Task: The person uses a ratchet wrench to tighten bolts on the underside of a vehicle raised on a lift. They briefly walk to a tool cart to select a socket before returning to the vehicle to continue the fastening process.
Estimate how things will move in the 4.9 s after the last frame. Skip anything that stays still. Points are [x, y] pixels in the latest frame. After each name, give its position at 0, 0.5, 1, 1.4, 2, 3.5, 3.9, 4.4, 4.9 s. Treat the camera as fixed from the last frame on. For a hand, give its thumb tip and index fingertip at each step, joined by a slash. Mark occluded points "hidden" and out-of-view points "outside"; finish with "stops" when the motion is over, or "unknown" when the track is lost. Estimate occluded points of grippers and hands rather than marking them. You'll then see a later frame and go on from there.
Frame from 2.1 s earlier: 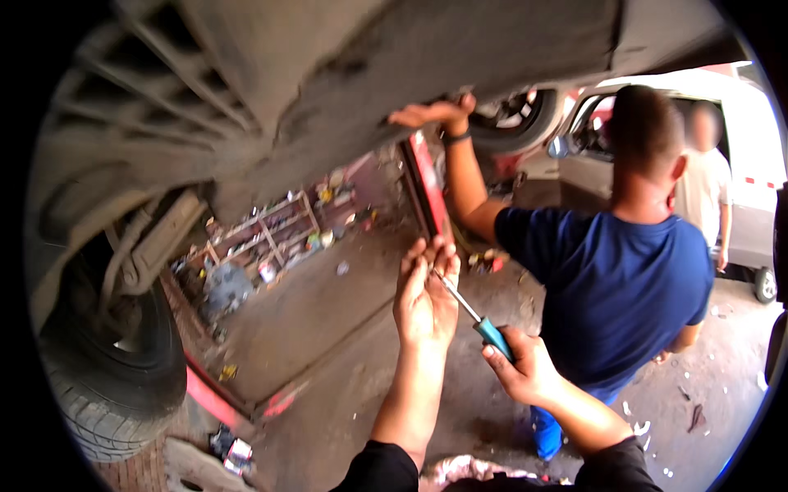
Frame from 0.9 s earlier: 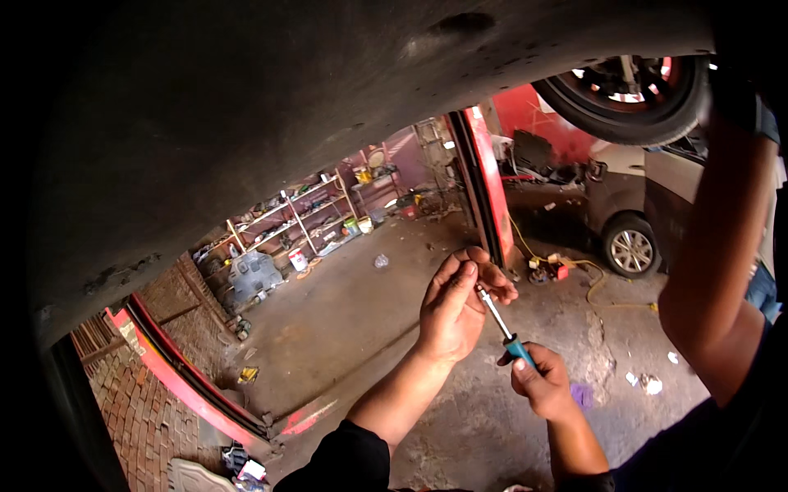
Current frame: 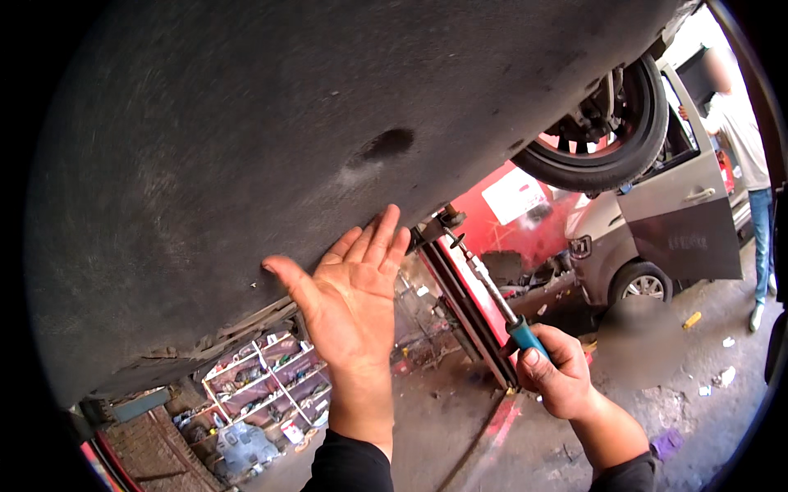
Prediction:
teal-handled socket driver: [512, 320] [486, 255] [457, 223] [442, 231] [437, 234] [439, 230] [460, 248] [457, 232] [455, 233]
small screw with washer: [456, 240] [413, 168] [382, 132] [374, 129] [377, 130] [380, 139] [399, 139] [393, 131] [390, 133]
left hand: [261, 269]/[368, 223] [244, 238]/[349, 217] [249, 240]/[350, 217] [252, 239]/[350, 218] [254, 241]/[356, 217] [267, 243]/[366, 198] stops
right hand: [524, 356]/[506, 354] [500, 293]/[496, 304] [471, 266]/[465, 272] [450, 281]/[447, 283] [449, 268]/[448, 274] [497, 257]/[458, 274] [494, 298]/[481, 292] [489, 279]/[480, 274] [489, 276]/[478, 273]

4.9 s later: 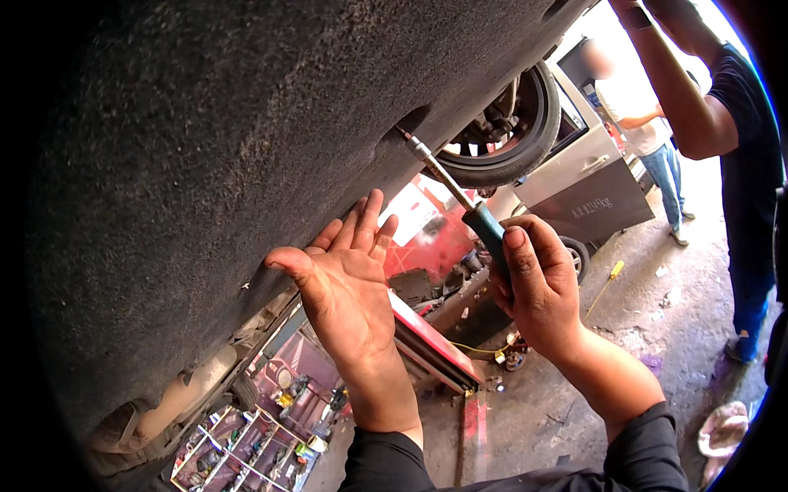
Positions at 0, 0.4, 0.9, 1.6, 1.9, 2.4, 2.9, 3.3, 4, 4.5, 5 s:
teal-handled socket driver: [472, 208] [473, 207] [473, 206] [468, 205] [470, 200] [470, 197] [465, 200] [470, 191] [480, 181] stops
right hand: [517, 230]/[495, 237] [516, 229]/[496, 236] [513, 232]/[496, 237] [515, 207]/[484, 246] [481, 237]/[488, 239] [485, 222]/[481, 233] [453, 241]/[483, 227] [477, 216]/[484, 217] [500, 216]/[510, 188] [489, 217]/[507, 192] [497, 212]/[511, 192]

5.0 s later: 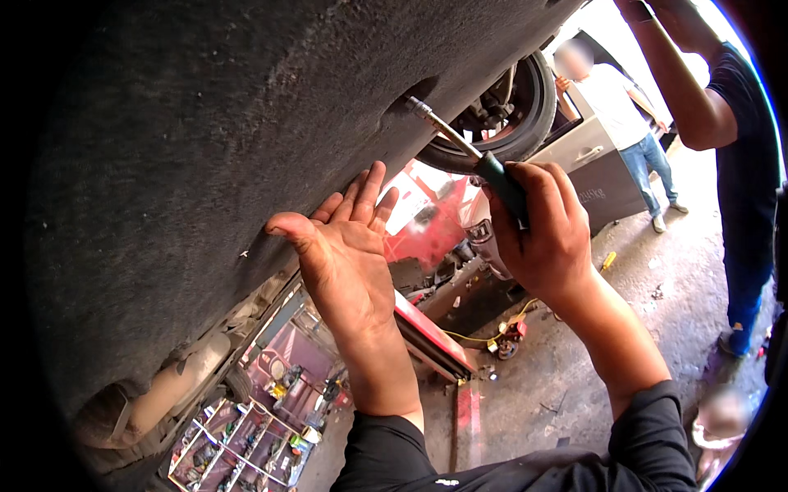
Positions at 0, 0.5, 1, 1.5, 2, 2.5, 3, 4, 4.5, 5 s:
teal-handled socket driver: [480, 157] [479, 157] [482, 152] [484, 151] [480, 155] [457, 168] [453, 167] hidden hidden hidden
left hand: [266, 233]/[339, 188] [267, 233]/[337, 188] [271, 230]/[345, 189] [270, 229]/[345, 185] [266, 231]/[349, 191] [272, 231]/[348, 180] [273, 234]/[346, 192] [676, 435]/[675, 429] [669, 424]/[660, 421] unknown
right hand: [499, 189]/[514, 169] [494, 192]/[511, 157] [488, 190]/[502, 156] [492, 188]/[508, 165] [490, 181]/[503, 151] [468, 175]/[449, 191] [461, 162]/[437, 192] unknown

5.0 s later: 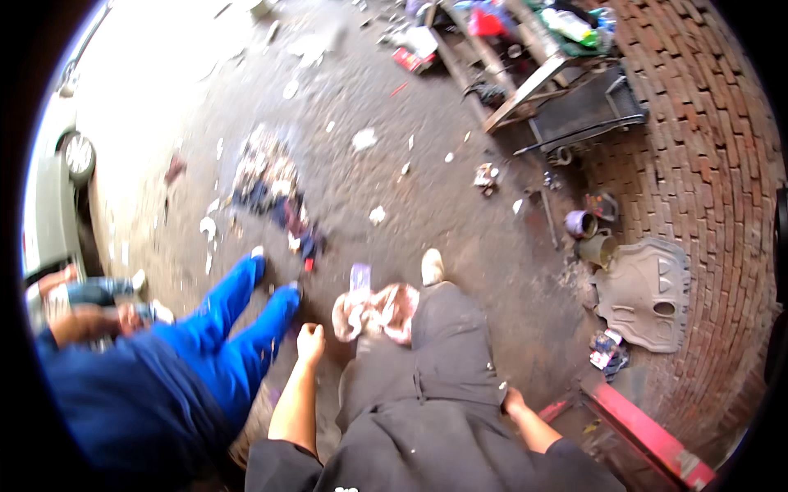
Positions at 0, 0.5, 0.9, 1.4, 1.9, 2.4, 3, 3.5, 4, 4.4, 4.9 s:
teal-handled socket driver: [521, 344] [544, 231] [543, 126] [532, 57] [550, 41] [569, 26] [553, 18] [542, 12] [534, 18] [532, 18] [525, 16]
left hand: [322, 326]/[320, 330] [411, 133]/[406, 139] [492, 13]/[486, 14] outside outside [552, 6]/[556, 6] [555, 0]/[559, 1] [550, 6]/[552, 6] [550, 3]/[544, 5] outside/[550, 3] [548, 14]/[556, 17]
right hand: [500, 391]/[497, 395] [535, 231]/[539, 239] [530, 117]/[532, 130] [523, 45]/[523, 59] [540, 28]/[539, 39] [553, 12]/[563, 25] [541, 5]/[550, 18] [533, 2]/[539, 12] [526, 7]/[528, 17] [524, 7]/[527, 16] [515, 4]/[518, 14]

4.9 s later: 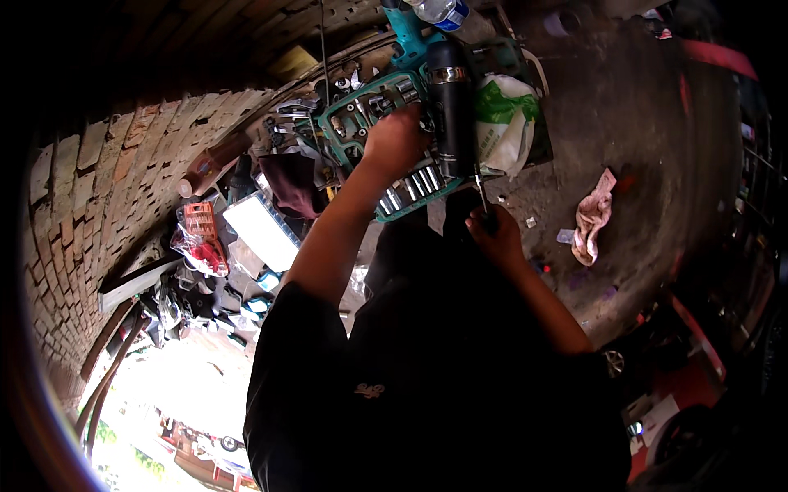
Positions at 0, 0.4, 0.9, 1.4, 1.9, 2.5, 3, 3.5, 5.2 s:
teal-handled socket driver: [485, 208] [486, 210] [484, 210] [492, 212] [516, 202] [506, 202] [507, 209] [504, 215] [658, 350]
left hand: [429, 134]/[422, 111] [429, 146]/[416, 123] [428, 141]/[421, 126] [430, 139]/[420, 124] [408, 128]/[410, 126] [429, 127]/[423, 125] [428, 137]/[425, 130] [432, 135]/[427, 130] [687, 326]/[686, 325]
right hand: [469, 223]/[479, 215] [470, 223]/[480, 215] [468, 223]/[478, 216] [475, 227]/[485, 224] [494, 217]/[505, 214] [485, 216]/[497, 213] [485, 221]/[495, 220] [483, 226]/[492, 227] [653, 359]/[656, 347]

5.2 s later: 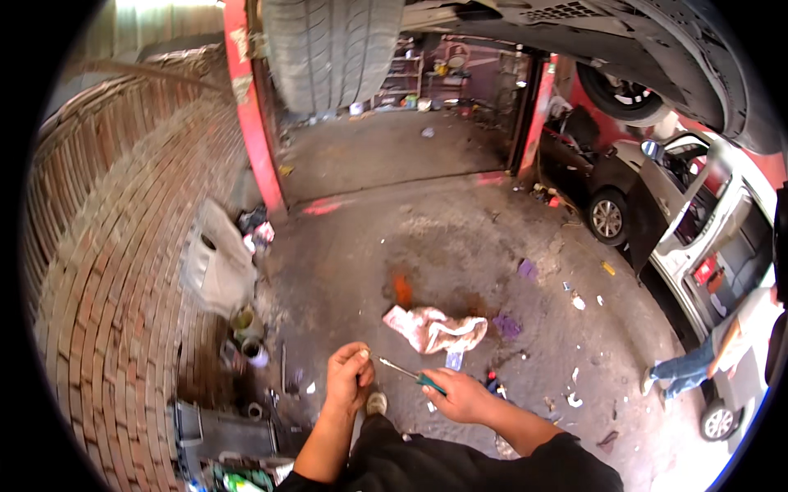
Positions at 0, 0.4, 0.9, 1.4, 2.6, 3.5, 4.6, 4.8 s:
teal-handled socket driver: [419, 378] [459, 274] [574, 127] [575, 74] [567, 68] [571, 69] stops
small screw with washer: hidden [446, 229] [570, 73] [575, 32] stops
left hand: [364, 354]/[366, 351] [440, 226]/[442, 229] [563, 73]/[566, 81] [570, 29]/[571, 40] [549, 47]/[560, 49] [577, 56]/[573, 64] [581, 72]/[578, 74] [577, 68]/[581, 75]
right hand: [425, 390]/[423, 374] [455, 283]/[454, 280] [567, 135]/[569, 132] [570, 82]/[570, 81] [575, 74]/[560, 71] [582, 85]/[568, 83] [564, 89]/[581, 91] [586, 91]/[572, 91]

